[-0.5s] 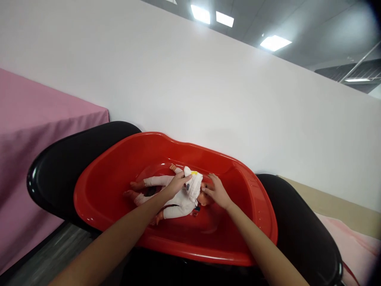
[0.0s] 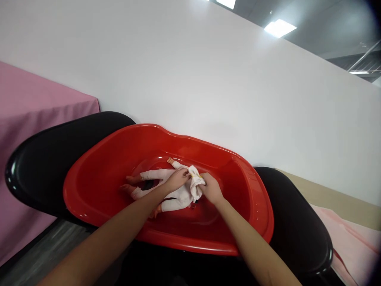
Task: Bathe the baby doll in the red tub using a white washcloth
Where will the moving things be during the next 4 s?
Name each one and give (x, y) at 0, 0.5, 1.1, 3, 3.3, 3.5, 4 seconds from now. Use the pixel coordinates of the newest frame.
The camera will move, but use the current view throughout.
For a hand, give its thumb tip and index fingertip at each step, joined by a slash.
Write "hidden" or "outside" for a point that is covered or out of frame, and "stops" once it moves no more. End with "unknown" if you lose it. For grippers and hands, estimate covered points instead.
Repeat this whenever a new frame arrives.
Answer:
baby doll: (174, 189) (178, 186) (177, 181) (179, 170) stops
white washcloth: (196, 184) (196, 221) (194, 216) hidden (182, 188) (196, 191) (184, 184)
left hand: (190, 174)/(193, 175) (186, 193)/(189, 183) (178, 197)/(192, 193) (180, 169)/(182, 165) stops
right hand: (197, 184)/(196, 180) (196, 218)/(201, 214) (193, 211)/(190, 210) unknown

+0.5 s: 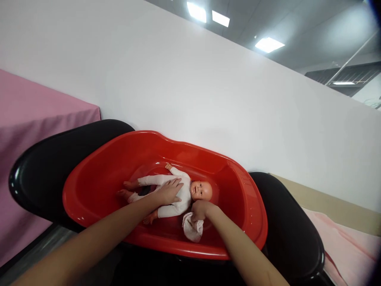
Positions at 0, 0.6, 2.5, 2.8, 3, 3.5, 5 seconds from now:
baby doll: (174, 191) (174, 186) (176, 176) stops
white washcloth: (192, 227) (190, 222) hidden (179, 194) (193, 197) (181, 189) (184, 199)
left hand: (182, 198)/(185, 188) (174, 203)/(188, 198) (177, 174)/(179, 171) (176, 174)/(178, 171) (176, 175)/(178, 172) stops
right hand: (193, 223)/(197, 220) (189, 216)/(186, 216) unknown

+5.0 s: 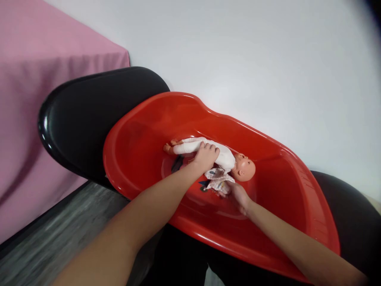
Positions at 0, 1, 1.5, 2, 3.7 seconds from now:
white washcloth: (218, 181) (224, 176) (222, 174) hidden (182, 164)
right hand: (224, 178)/(220, 179) (225, 177)/(226, 177) (222, 174)/(221, 173) (202, 163)/(202, 159) (197, 175)/(192, 172)

